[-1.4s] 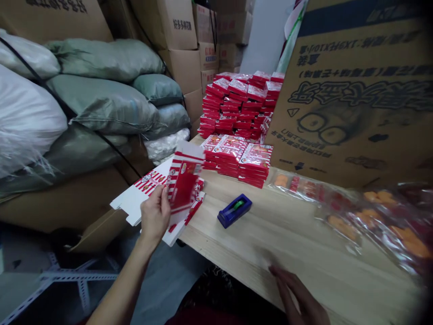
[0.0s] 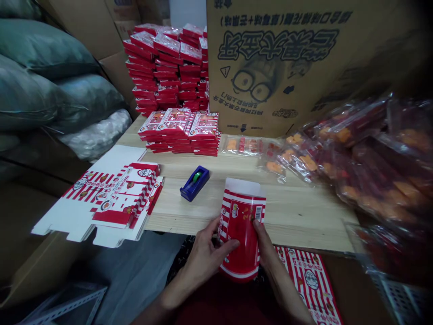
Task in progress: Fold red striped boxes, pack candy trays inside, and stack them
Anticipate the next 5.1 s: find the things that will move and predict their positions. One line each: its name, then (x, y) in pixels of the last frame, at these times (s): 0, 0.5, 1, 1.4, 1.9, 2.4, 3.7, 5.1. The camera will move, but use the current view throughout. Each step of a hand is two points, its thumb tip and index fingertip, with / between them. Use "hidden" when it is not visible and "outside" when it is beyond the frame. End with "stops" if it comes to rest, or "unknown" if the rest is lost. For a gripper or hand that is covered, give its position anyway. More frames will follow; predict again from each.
red striped candy box: (241, 231) (237, 234) (230, 247) (227, 268) (232, 274) (231, 277) (233, 281) (236, 288)
left hand: (236, 239)/(233, 217) (228, 233)/(230, 226) (218, 218)/(217, 206) (211, 230)/(211, 225) (218, 232)/(218, 240) (221, 231)/(222, 224) (230, 236)/(236, 234) (224, 252)/(235, 247)
right hand: (255, 220)/(242, 215) (252, 234)/(244, 219) (241, 237)/(235, 223) (241, 250)/(240, 230) (249, 236)/(248, 243) (245, 236)/(241, 224) (240, 238)/(234, 234) (248, 252)/(238, 244)

